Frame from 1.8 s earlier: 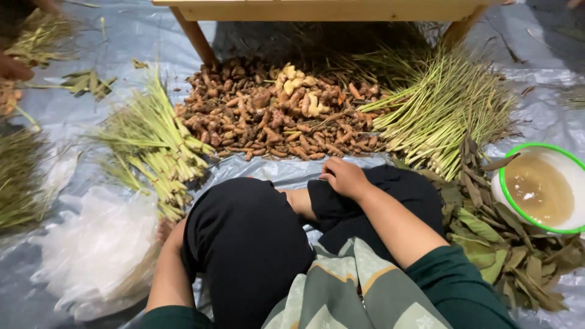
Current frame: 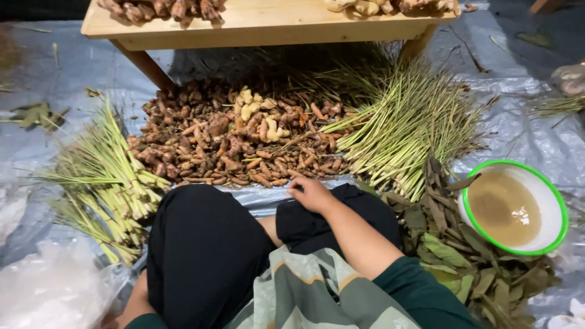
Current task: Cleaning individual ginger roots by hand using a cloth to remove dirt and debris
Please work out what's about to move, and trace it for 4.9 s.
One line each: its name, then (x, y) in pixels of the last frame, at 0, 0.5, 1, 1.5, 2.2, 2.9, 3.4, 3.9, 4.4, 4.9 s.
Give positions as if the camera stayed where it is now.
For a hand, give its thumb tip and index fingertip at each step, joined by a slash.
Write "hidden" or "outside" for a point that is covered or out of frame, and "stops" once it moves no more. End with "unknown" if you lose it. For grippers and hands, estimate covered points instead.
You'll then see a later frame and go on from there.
pale yellow ginger root: (272, 129) (272, 129) (272, 129) (272, 129) (291, 129) (258, 160) (266, 172) (273, 191) (289, 179) (281, 162)
black cloth: hidden hidden (329, 169) (337, 160) (328, 161) (324, 161) (328, 185) (312, 192) (318, 182) (285, 146)
right hand: (291, 193)/(291, 191) (311, 195)/(315, 186) (329, 165)/(327, 154) (350, 146)/(351, 149) (342, 135)/(345, 144) (324, 155)/(333, 144) (335, 169)/(337, 166) (313, 183)/(321, 169) (320, 175)/(329, 163) (282, 146)/(286, 137)

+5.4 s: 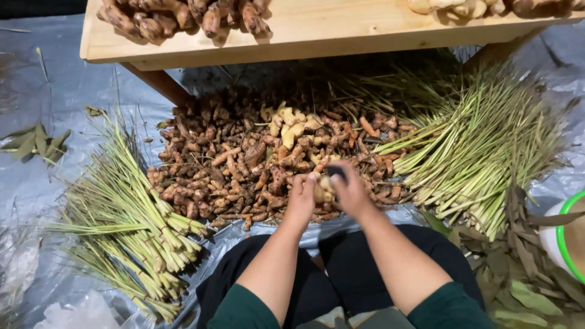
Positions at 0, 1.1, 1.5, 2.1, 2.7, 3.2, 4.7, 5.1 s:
pale yellow ginger root: (323, 186) (319, 186) (318, 190) (323, 193) (322, 198) (308, 194) (314, 186) (321, 201)
black cloth: (336, 173) (362, 167) (333, 181) (335, 181) (333, 182) (325, 189) (351, 179) (334, 189)
left hand: (316, 179)/(317, 181) (329, 196)/(317, 177) (325, 205)/(320, 186) (329, 207)/(321, 191) (329, 206)/(322, 191) (322, 200)/(313, 184) (317, 193)/(304, 181) (321, 202)/(323, 193)
right hand: (334, 175)/(332, 165) (369, 152)/(375, 151) (339, 187)/(323, 180) (339, 183)/(330, 175) (324, 178)/(331, 175) (327, 183)/(327, 179) (352, 169)/(360, 160) (327, 185)/(323, 179)

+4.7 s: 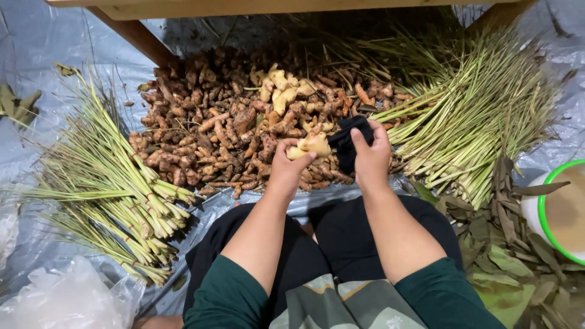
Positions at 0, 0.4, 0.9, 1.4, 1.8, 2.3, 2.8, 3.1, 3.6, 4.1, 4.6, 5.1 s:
pale yellow ginger root: (311, 147) (318, 162) (315, 156) (316, 149) (316, 152) (311, 148) (286, 140) (299, 145) (297, 143) (283, 143) (311, 186) (310, 191)
black cloth: (349, 141) (331, 151) (334, 151) (335, 143) (337, 145) (347, 135) (310, 157) (315, 156) (322, 147) (316, 161) (349, 140) (323, 158)
left hand: (314, 155)/(300, 143) (318, 165)/(320, 155) (316, 163)/(319, 151) (322, 157)/(308, 148) (326, 157)/(315, 142) (306, 144)/(300, 136) (274, 135)/(278, 127) (292, 138)/(296, 131) (290, 137)/(291, 127) (268, 138)/(272, 130) (317, 159)/(324, 148) (311, 165)/(314, 167)
right hand: (351, 131)/(360, 121) (324, 146)/(320, 140) (334, 142)/(328, 139) (332, 135)/(329, 129) (334, 139)/(329, 131) (345, 132)/(344, 118) (306, 162)/(305, 145) (310, 156)/(311, 146) (323, 146)/(318, 135) (318, 148)/(319, 144) (343, 145)/(361, 116) (382, 148)/(404, 133)

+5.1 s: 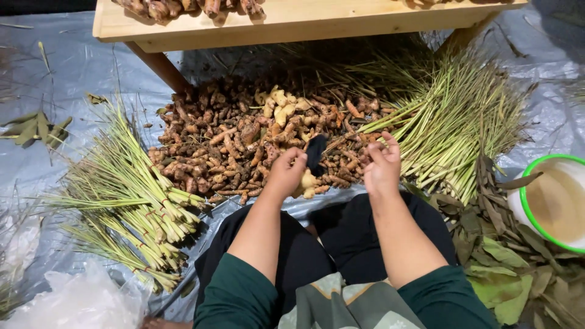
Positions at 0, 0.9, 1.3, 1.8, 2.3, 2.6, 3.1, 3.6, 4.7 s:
pale yellow ginger root: (307, 184) (315, 200) (314, 195) (303, 215) (295, 201) (313, 210) (310, 198) (304, 163) (311, 172)
black cloth: (316, 154) (344, 175) (335, 170) (313, 188) (320, 177) (333, 185) (317, 170) (345, 172) (330, 173)
left hand: (307, 160)/(310, 162) (327, 183)/(325, 164) (316, 178)/(319, 167) (314, 194)/(313, 188) (305, 179)/(302, 170) (325, 195)/(325, 168) (315, 171)/(317, 177) (297, 159)/(290, 156) (314, 173)/(306, 158)
right hand: (366, 146)/(383, 133) (341, 168)/(343, 156) (342, 174)/(341, 161) (328, 199)/(316, 166) (333, 175)/(331, 176) (334, 175)/(323, 179) (318, 176)/(316, 161) (352, 154)/(351, 150) (330, 173)/(328, 165)

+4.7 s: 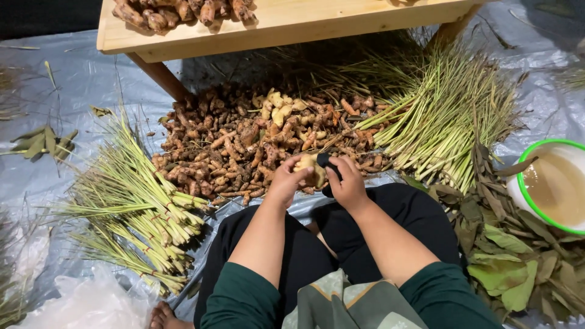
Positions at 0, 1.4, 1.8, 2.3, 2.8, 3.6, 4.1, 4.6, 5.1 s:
pale yellow ginger root: (309, 168) (305, 162) (307, 164) (315, 169) (317, 165) (316, 170) (312, 167) (308, 162) (303, 156)
black cloth: (328, 166) (319, 163) (320, 162) (322, 158) (333, 154) (326, 160) (323, 162) (321, 164) (317, 165)
left hand: (312, 169)/(304, 156) (313, 169)/(304, 155) (316, 170)/(308, 154) (324, 178)/(315, 159) (326, 180)/(318, 159) (324, 179)/(314, 163) (321, 172)/(307, 161) (318, 170)/(303, 159) (308, 163)/(296, 153)
right hand: (328, 166)/(325, 159) (325, 171)/(321, 163) (324, 171)/(320, 163) (328, 165)/(327, 156) (337, 160)/(336, 152) (328, 164)/(327, 154) (326, 168)/(324, 158) (325, 171)/(323, 164) (322, 174)/(318, 167)

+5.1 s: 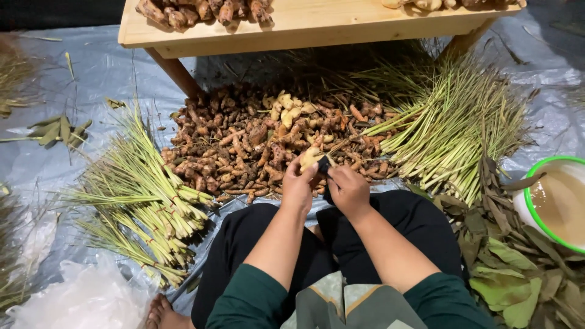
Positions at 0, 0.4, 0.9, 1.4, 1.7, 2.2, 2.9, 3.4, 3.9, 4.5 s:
pale yellow ginger root: (311, 158) (315, 162) (321, 173) (327, 174) (326, 168) (320, 164) (316, 164) (313, 162) (306, 160) (318, 163)
black cloth: (324, 167) (323, 166) (328, 163) (337, 161) (355, 164) (333, 171) (354, 165) (344, 168) (330, 173) (328, 177)
left hand: (316, 165)/(305, 155) (316, 170)/(303, 161) (330, 178)/(314, 165) (335, 184)/(321, 172) (327, 179)/(312, 167) (322, 176)/(311, 167) (317, 172)/(306, 172) (316, 172)/(305, 165) (310, 171)/(298, 161) (317, 172)/(310, 157)
right hand: (329, 176)/(326, 169) (331, 173)/(327, 164) (335, 171)/(334, 160) (351, 164)/(346, 157) (362, 159)/(357, 156) (353, 168)/(338, 164) (357, 164)/(352, 160) (348, 168)/(344, 163) (341, 176)/(330, 172) (344, 174)/(333, 172)

